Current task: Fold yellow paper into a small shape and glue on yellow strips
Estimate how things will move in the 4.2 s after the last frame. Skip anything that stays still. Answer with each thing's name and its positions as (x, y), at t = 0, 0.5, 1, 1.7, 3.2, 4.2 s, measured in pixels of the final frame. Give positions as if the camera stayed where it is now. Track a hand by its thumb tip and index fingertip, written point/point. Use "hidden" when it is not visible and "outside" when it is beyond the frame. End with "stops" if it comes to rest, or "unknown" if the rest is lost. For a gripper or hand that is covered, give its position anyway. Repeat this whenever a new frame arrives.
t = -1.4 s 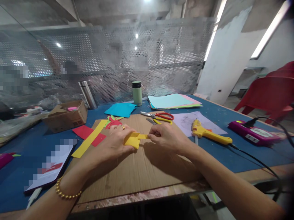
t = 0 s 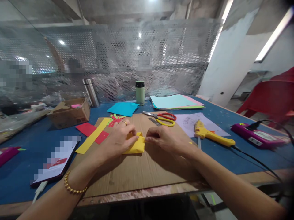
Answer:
folded yellow paper: (136, 145) (134, 146) (132, 149) (132, 149) (128, 141) (127, 141)
narrow yellow paper strip: (144, 139) (143, 140) (141, 141) (141, 140) (144, 130) (147, 97)
left hand: (137, 135)/(134, 138) (138, 137)/(136, 139) (138, 140)/(135, 145) (140, 140)/(135, 144) (132, 133)/(129, 138) (132, 125)/(126, 130)
right hand: (146, 138)/(147, 142) (145, 139)/(146, 143) (146, 140)/(145, 145) (146, 139)/(146, 144) (154, 123)/(152, 125) (131, 122)/(133, 125)

